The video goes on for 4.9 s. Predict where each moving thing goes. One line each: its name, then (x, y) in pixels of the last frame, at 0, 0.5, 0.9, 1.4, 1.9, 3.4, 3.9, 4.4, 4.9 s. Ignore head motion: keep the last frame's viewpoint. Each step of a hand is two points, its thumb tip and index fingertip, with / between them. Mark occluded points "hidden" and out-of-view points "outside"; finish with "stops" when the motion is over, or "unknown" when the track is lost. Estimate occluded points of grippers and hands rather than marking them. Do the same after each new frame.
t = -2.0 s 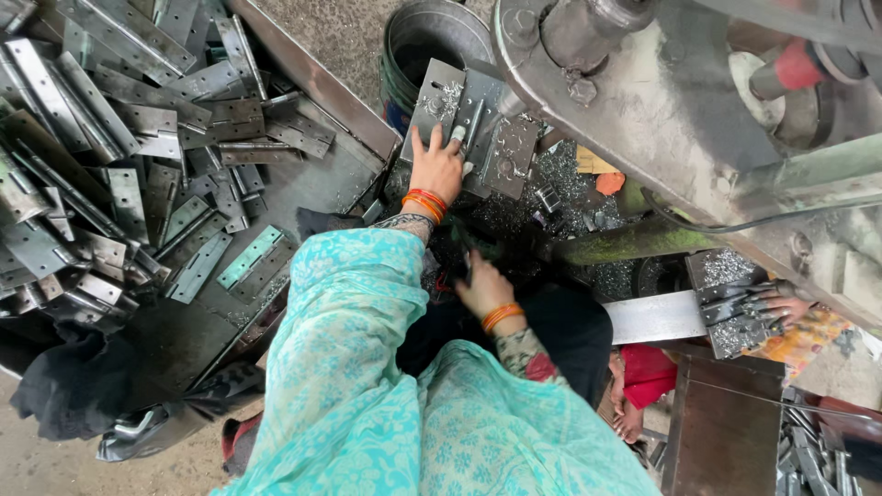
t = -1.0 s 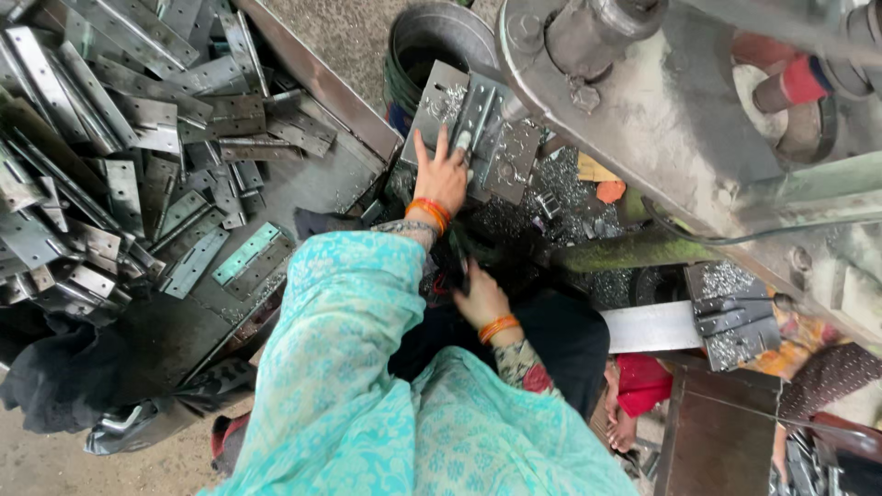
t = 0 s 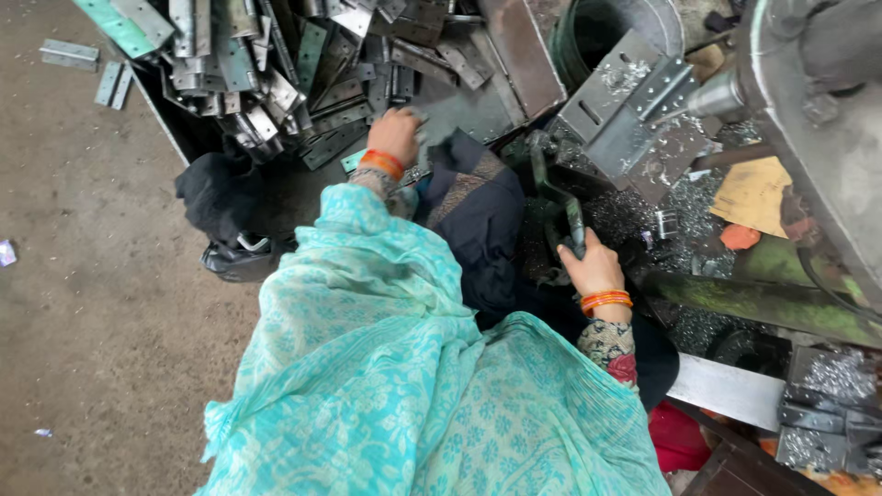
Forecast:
steel butt hinge: (358, 161) (399, 157) (390, 129) (611, 136) (615, 132) (639, 102) (644, 99) (651, 84) (648, 89)
dark bent metal drill press lever: (571, 218) (573, 216) (575, 219) (579, 229) (580, 229) (572, 228) (572, 231) (555, 234) (555, 241)
left hand: (416, 134)/(423, 122) (394, 165)/(385, 136) (399, 139)/(385, 107) (584, 187)/(600, 153) (579, 173)/(603, 167) (610, 134)/(610, 128) (608, 134)/(610, 128) (613, 137)/(608, 127) (622, 132)/(618, 118)
right hand: (561, 246)/(582, 234) (562, 246)/(580, 231) (560, 246)/(583, 225) (559, 247)/(583, 225) (556, 247)/(586, 224) (553, 252)/(579, 232) (552, 250)/(581, 226) (534, 257)/(565, 234) (538, 259)/(567, 238)

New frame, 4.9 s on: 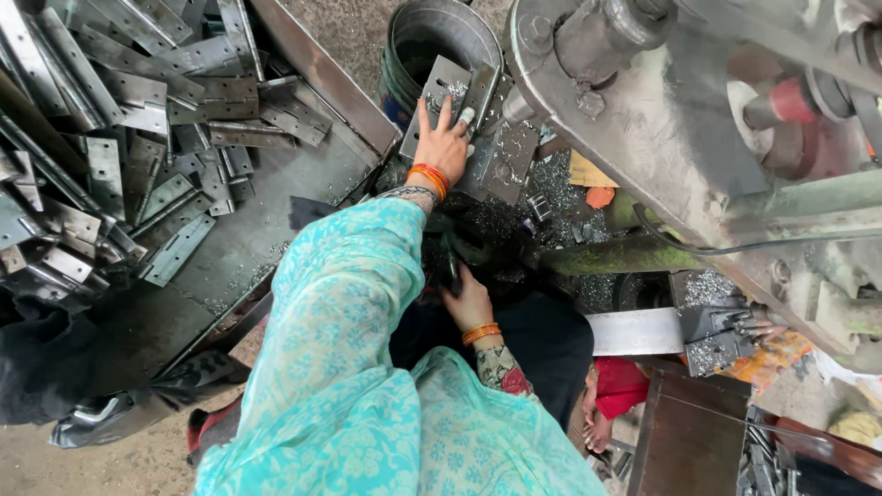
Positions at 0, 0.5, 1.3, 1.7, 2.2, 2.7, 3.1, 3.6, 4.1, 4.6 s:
steel butt hinge: (480, 103) (483, 100) (477, 146) (473, 159) (492, 189) (472, 164) (472, 153) (473, 147) (476, 135) (483, 115)
dark bent metal drill press lever: (451, 265) (457, 255) (463, 250) (467, 253) (468, 250) (468, 250) (467, 245) (454, 263) (447, 268) (453, 261)
left hand: (471, 148)/(464, 136) (471, 146)/(464, 135) (451, 194)/(443, 187) (452, 195)/(448, 183) (466, 174)/(455, 161) (457, 169)/(451, 143) (462, 196)/(457, 166) (459, 181)/(457, 165) (457, 167)/(453, 161) (470, 152)/(465, 146)
right hand: (443, 285)/(463, 256) (446, 283)/(466, 252) (454, 274)/(473, 242) (454, 276)/(474, 245) (508, 217)/(518, 202) (467, 211)/(472, 195) (459, 265)/(482, 230) (444, 282)/(468, 249) (434, 292)/(457, 261) (443, 285)/(463, 255)

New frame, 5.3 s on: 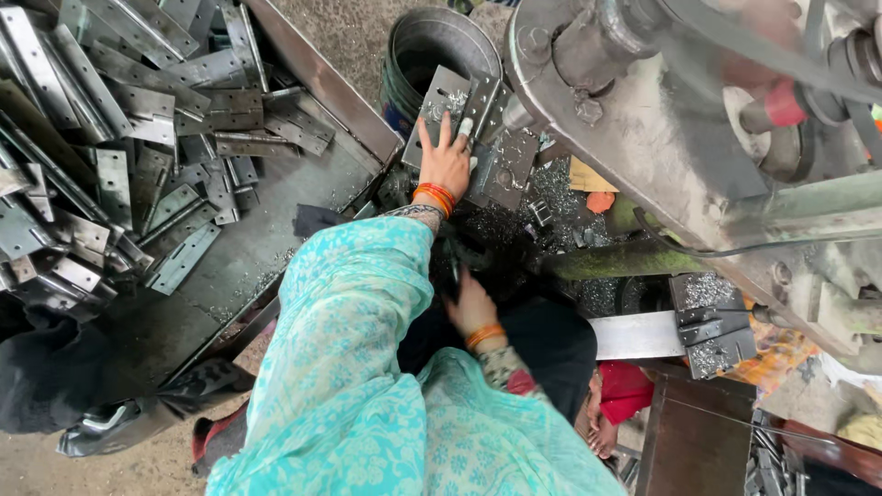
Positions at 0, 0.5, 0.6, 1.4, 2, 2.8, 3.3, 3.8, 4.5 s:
steel butt hinge: (183, 258) (183, 258) (183, 258) (237, 241) (293, 220) (416, 126) (478, 177) (474, 159) (480, 132)
dark bent metal drill press lever: (452, 269) (461, 259) (457, 249) (450, 244) (454, 251) (457, 256) (461, 260) (460, 260) (447, 273)
left hand: (473, 159)/(465, 143) (421, 147)/(415, 128) (354, 159)/(354, 140) (275, 216)/(276, 206) (295, 224)/(280, 202) (399, 144)/(399, 112) (457, 203)/(453, 176) (451, 196)/(453, 174) (454, 192)/(450, 181)
right hand: (443, 294)/(463, 262) (458, 281)/(469, 260) (457, 276)/(469, 261) (450, 275)/(465, 261) (451, 282)/(467, 260) (450, 282)/(468, 254) (448, 283)/(470, 252) (448, 283)/(470, 250) (435, 300)/(459, 268)

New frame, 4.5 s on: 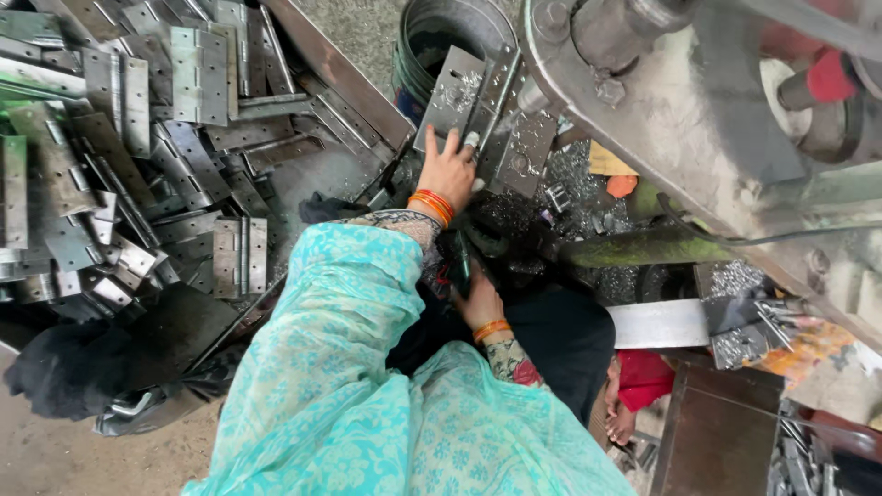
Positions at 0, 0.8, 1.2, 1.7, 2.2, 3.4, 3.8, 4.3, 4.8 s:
steel butt hinge: (492, 117) (487, 116) (495, 113) (497, 106) (501, 100) (481, 180) (524, 168) (479, 158) (484, 141)
dark bent metal drill press lever: (462, 263) (473, 252) (464, 266) (469, 263) (463, 262) (475, 248) (475, 249) (475, 249) (464, 262)
left hand: (467, 180)/(463, 169) (476, 160)/(477, 151) (479, 159)/(477, 149) (481, 146)/(476, 137) (485, 141)/(478, 131) (473, 190)/(472, 176) (483, 153)/(477, 144) (469, 196)/(465, 168) (462, 180)/(467, 162)
right hand: (450, 291)/(474, 258) (464, 277)/(481, 251) (452, 290)/(473, 260) (457, 281)/(476, 250) (456, 284)/(478, 251) (478, 263)/(491, 238) (544, 192)/(555, 181) (480, 210)/(487, 178) (448, 291)/(471, 249)

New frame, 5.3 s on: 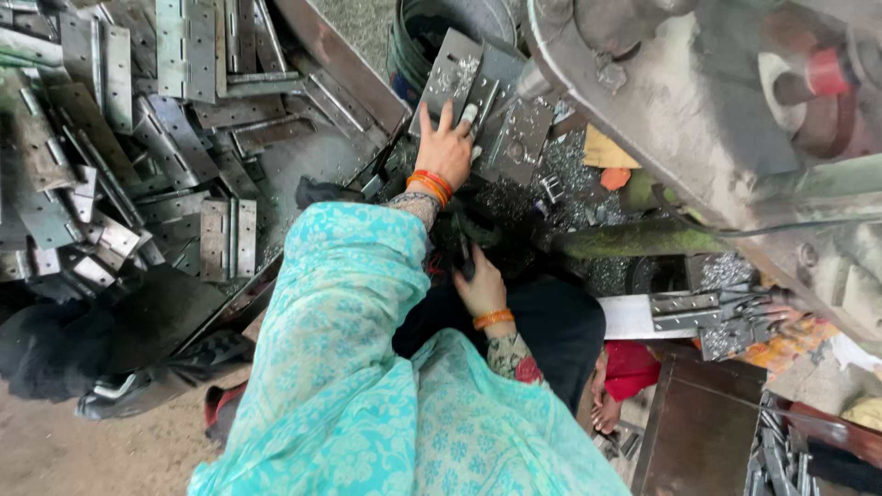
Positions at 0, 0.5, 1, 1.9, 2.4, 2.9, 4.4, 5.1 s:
steel butt hinge: (484, 113) (484, 111) (491, 97) (508, 83) (503, 78) stops
steel butt hinge: (229, 238) (229, 238) (229, 238) (229, 238) (229, 238) (226, 220) (238, 210) (281, 116)
dark bent metal drill press lever: (463, 254) (456, 252) (469, 238) (457, 257) (456, 227) (453, 226) (472, 234) (471, 238)
left hand: (468, 149)/(463, 138) (467, 148)/(462, 141) (476, 132)/(473, 124) (488, 131)/(483, 113) (320, 160)/(317, 136) (236, 231)/(226, 219) (248, 231)/(233, 214) (285, 128)/(260, 86)
right hand: (450, 271)/(471, 238) (444, 277)/(467, 239) (460, 259)/(478, 230) (445, 280)/(469, 246) (459, 253)/(476, 224) (457, 253)/(476, 220) (460, 263)/(482, 232) (458, 265)/(481, 233)

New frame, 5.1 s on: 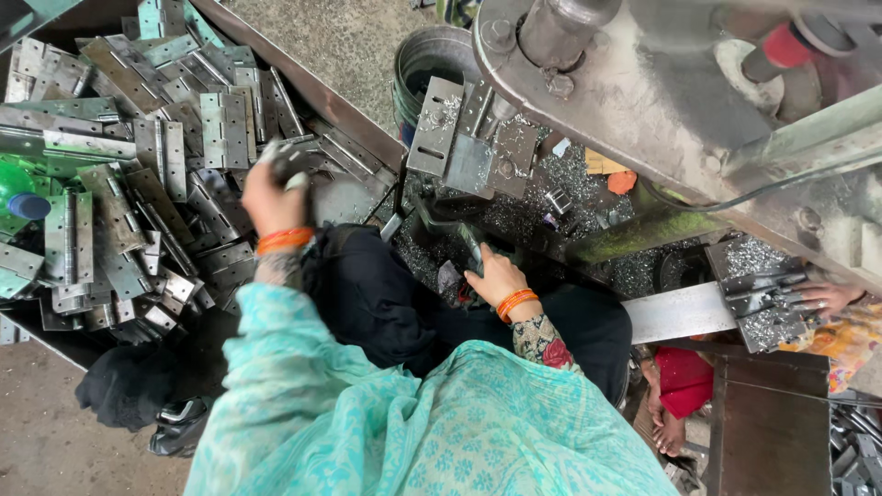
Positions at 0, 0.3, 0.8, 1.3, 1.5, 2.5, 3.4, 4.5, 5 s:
steel butt hinge: (291, 164) (473, 161) (466, 162) (468, 147) (471, 143) (472, 122) (476, 109) (474, 112) (466, 163)
dark bent metal drill press lever: (471, 245) (473, 245) (474, 246) (473, 244) (466, 264) (476, 245) (469, 264) (475, 248) (473, 246)
left hand: (298, 176)/(274, 146) (467, 198)/(462, 160) (481, 213)/(460, 169) (459, 186)/(461, 175) (459, 187)/(462, 174) (471, 163)/(465, 157) (474, 153)/(467, 141) (471, 160)/(462, 152) (453, 205)/(449, 189)
right hand: (466, 273)/(484, 242) (466, 272)/(482, 242) (465, 272)/(482, 244) (468, 269)/(484, 242) (459, 290)/(478, 254) (473, 273)/(485, 246) (461, 287)/(478, 257) (470, 273)/(484, 248) (466, 269)/(481, 240)

